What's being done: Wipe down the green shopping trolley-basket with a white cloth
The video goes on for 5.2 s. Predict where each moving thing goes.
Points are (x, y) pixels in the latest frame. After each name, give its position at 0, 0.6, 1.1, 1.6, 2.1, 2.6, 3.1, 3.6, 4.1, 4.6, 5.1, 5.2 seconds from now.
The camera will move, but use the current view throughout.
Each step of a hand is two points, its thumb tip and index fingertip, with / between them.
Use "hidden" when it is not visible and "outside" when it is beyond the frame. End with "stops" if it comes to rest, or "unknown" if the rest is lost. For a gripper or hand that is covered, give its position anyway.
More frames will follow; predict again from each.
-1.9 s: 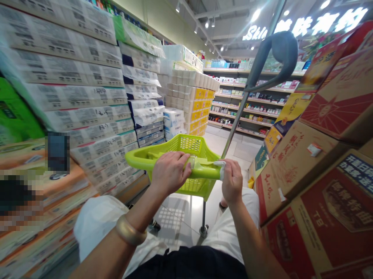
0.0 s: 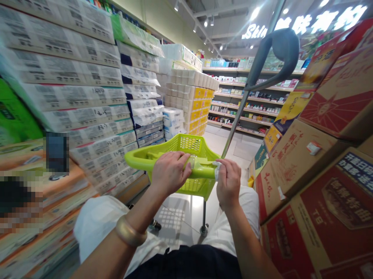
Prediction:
white cloth: (217, 169) (217, 170) (215, 171) (218, 169) (215, 170) (222, 168) (224, 169) (225, 173) (216, 183) (226, 170) (205, 165) (197, 166)
left hand: (190, 164)/(190, 157) (189, 164)/(189, 157) (189, 164)/(188, 157) (189, 164)/(188, 157) (189, 164)/(189, 157) (189, 163)/(189, 157) (189, 164)/(189, 157) (188, 164)/(188, 158) (174, 166)/(180, 159) (164, 152)/(170, 158) (190, 176)/(191, 162) (186, 175)/(187, 160)
right hand: (222, 167)/(214, 162) (222, 168)/(215, 163) (219, 169)/(211, 164) (223, 168)/(215, 163) (218, 168)/(212, 164) (228, 167)/(220, 163) (232, 167)/(222, 163) (233, 169)/(223, 167) (224, 182)/(212, 180) (235, 164)/(225, 163) (210, 159)/(203, 160) (203, 154)/(195, 158)

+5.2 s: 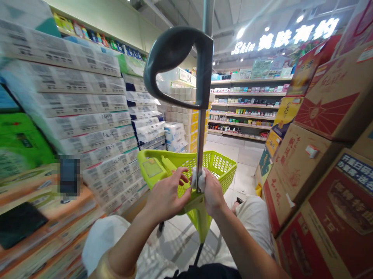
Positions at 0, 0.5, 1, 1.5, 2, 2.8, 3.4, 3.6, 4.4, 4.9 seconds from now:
green shopping trolley: (194, 177) (195, 178) (196, 179) (196, 179) (196, 180) (195, 183) (194, 196) (185, 208) (175, 219) (181, 208)
white cloth: (200, 178) (200, 182) (201, 179) (202, 158) (200, 157) (199, 156) (214, 102) (198, 27) (138, 62) (206, 83)
left hand: (190, 189)/(190, 173) (187, 190)/(193, 179) (188, 191)/(196, 178) (194, 170)/(196, 150) (201, 176)/(195, 149) (189, 172)/(183, 145) (168, 128)/(152, 79) (169, 112)/(152, 50) (150, 113)/(141, 74) (147, 86)/(144, 61)
right hand: (205, 167)/(198, 171) (195, 185)/(199, 175) (196, 179)/(199, 174) (197, 157)/(198, 153) (196, 156)/(197, 151) (196, 150)/(196, 144) (211, 105)/(208, 84) (189, 58)/outside (149, 102)/(100, 76) (205, 76)/(190, 73)

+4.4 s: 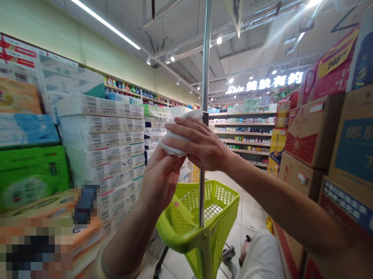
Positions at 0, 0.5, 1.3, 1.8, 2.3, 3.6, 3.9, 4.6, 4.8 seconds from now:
green shopping trolley: (198, 215) (199, 213) (198, 206) (198, 203) (198, 203) (194, 205) stops
white cloth: (180, 135) (209, 134) (189, 190) (201, 196) (195, 213) (190, 216) (192, 214) stops
left hand: (183, 158)/(181, 140) (182, 144)/(179, 130) (162, 141)/(165, 136) (189, 190)/(185, 176) (190, 212)/(187, 213) (183, 216)/(180, 205) (184, 216)/(180, 207) (182, 206)/(180, 207) (182, 206)/(180, 208)
right hand: (182, 151)/(164, 142) (209, 130)/(200, 129) (191, 187)/(186, 186) (203, 205)/(196, 198) (200, 219)/(191, 212) (186, 220)/(184, 220) (191, 221)/(187, 204) (190, 221)/(185, 209) (192, 218)/(186, 211)

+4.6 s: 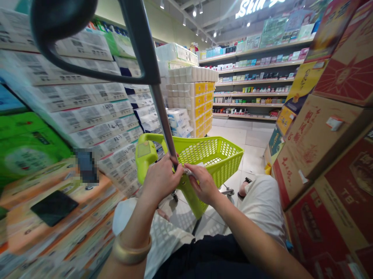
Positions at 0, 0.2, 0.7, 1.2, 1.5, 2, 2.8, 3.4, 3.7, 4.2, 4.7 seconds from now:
white cloth: (192, 167) (191, 168) (192, 168) (193, 168) (192, 168) (197, 167) (201, 165) (198, 167) (196, 169) stops
right hand: (190, 177)/(184, 167) (192, 174)/(186, 168) (192, 169)/(188, 170) (195, 171)/(189, 167) (188, 176)/(181, 169) (189, 179)/(182, 169) (200, 172)/(195, 164) (199, 174)/(193, 165) (193, 179)/(186, 169) (193, 179)/(186, 168) (193, 182)/(186, 171)

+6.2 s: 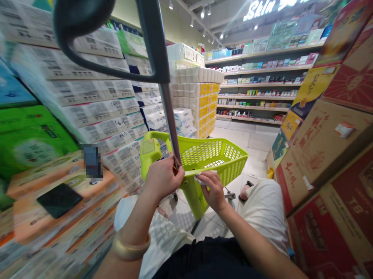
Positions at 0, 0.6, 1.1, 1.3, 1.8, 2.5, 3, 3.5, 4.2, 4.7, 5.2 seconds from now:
white cloth: (201, 180) (205, 178) (199, 189) (201, 184) (201, 188) (197, 172) (204, 172) (205, 172) (207, 171) (207, 172) (204, 173)
left hand: (180, 167)/(178, 168) (179, 167)/(176, 169) (178, 167)/(175, 170) (178, 167)/(175, 170) (177, 168)/(173, 171) (166, 168)/(164, 170) (189, 181)/(193, 162) (189, 183)/(190, 177) (187, 182)/(187, 176) stops
right hand: (203, 182)/(196, 177) (208, 181)/(202, 175) (203, 193)/(196, 191) (204, 189)/(198, 186) (205, 191)/(198, 190) (195, 181)/(186, 171) (198, 183)/(191, 172) (201, 181)/(195, 170) (205, 181)/(198, 170) (203, 181)/(196, 171) (197, 182)/(191, 172)

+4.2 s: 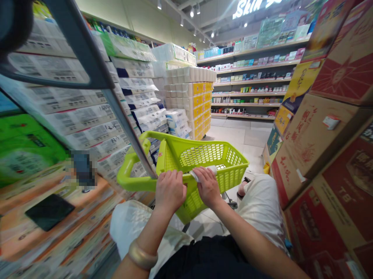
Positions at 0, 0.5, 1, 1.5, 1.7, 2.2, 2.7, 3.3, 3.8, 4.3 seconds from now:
right hand: (200, 181)/(193, 170) (198, 181)/(191, 171) (192, 183)/(186, 173) (194, 183)/(187, 172) (203, 181)/(195, 171) (194, 183)/(186, 173) (195, 183)/(187, 173) (194, 183)/(186, 173) (191, 179)/(185, 173) (198, 176)/(192, 173)

